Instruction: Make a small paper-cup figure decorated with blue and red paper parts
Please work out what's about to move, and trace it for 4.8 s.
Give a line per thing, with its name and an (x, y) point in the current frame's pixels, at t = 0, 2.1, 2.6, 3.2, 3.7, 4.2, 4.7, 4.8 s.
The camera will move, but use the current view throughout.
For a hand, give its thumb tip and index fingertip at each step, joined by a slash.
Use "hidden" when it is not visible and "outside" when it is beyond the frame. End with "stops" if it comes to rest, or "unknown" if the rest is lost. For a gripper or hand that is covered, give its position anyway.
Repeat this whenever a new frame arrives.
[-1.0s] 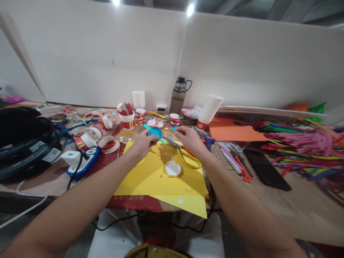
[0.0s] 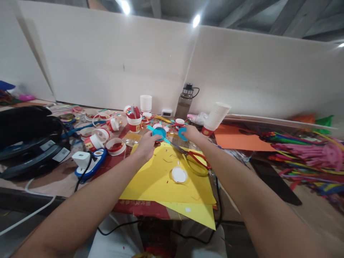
paper-cup figure with blue disc and strips: (159, 134) (163, 133) (169, 143) (167, 139) (168, 143) (162, 140) (165, 143) (165, 142)
white cut paper-cup base: (179, 175) (179, 175) (179, 175) (179, 175) (179, 175) (180, 175) (174, 159) (174, 153)
left hand: (165, 136)/(158, 135) (168, 139)/(165, 134) (172, 147)/(169, 139) (171, 140)/(167, 140) (174, 143)/(169, 142) (169, 141)/(164, 139) (170, 142)/(166, 140) (171, 142)/(167, 140)

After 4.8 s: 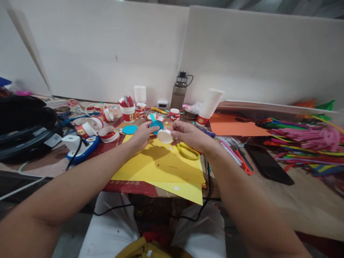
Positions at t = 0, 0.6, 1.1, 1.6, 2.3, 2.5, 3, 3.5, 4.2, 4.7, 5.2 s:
paper-cup figure with blue disc and strips: (156, 127) (158, 129) (156, 129) (158, 129) (157, 131) (158, 131) (158, 131) (159, 134) (161, 134) (165, 136) (164, 137)
white cut paper-cup base: (165, 136) (168, 130) (169, 138) (165, 154) stops
red pen with translucent barrel: hidden hidden hidden hidden hidden hidden hidden (228, 129) (187, 126) (188, 130) (187, 131)
left hand: (162, 126)/(159, 125) (168, 130)/(166, 127) (163, 129)/(160, 127) (162, 128)/(161, 128) (162, 127)/(162, 129) (162, 127)/(161, 128) (163, 127)/(161, 127) (165, 130)/(165, 126) (166, 127)/(167, 123) (170, 129)/(171, 126) (172, 130)/(171, 126)
right hand: (170, 133)/(172, 133) (172, 122)/(173, 127) (171, 129)/(171, 131) (167, 139)/(167, 143) (213, 152)/(211, 152) (214, 152)/(210, 151) (242, 159)/(237, 160) (219, 132)/(218, 132) (173, 122)/(173, 122) (171, 125)/(171, 123) (170, 126)/(169, 124)

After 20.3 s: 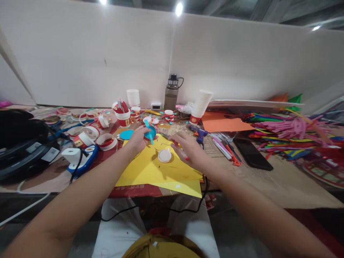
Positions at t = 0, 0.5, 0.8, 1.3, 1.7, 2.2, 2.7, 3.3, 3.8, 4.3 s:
paper-cup figure with blue disc and strips: (150, 133) (149, 131) (149, 132) (149, 132) (152, 133) (151, 133) (153, 133) (155, 131) (156, 129) (154, 125)
white cut paper-cup base: (164, 156) (164, 156) (164, 156) (159, 144) (167, 138) (167, 137) (170, 134) (169, 135) (164, 151) (162, 151)
red pen with translucent barrel: (181, 150) (180, 171) (177, 168) stops
left hand: (152, 130)/(152, 125) (146, 125)/(150, 122) (146, 125)/(152, 122) (146, 126)/(151, 122) (150, 127)/(155, 123) (149, 128)/(154, 124) (151, 128)/(156, 124) (154, 127)/(157, 122) (154, 125)/(156, 122) (152, 122)/(152, 119)
right hand: (173, 145)/(168, 142) (181, 166)/(173, 161) (175, 155)/(166, 153) (162, 150)/(155, 140) (169, 139)/(161, 133) (169, 139)/(164, 131) (170, 137)/(169, 129) (167, 144)/(168, 131) (161, 160)/(161, 148) (192, 125)/(193, 126)

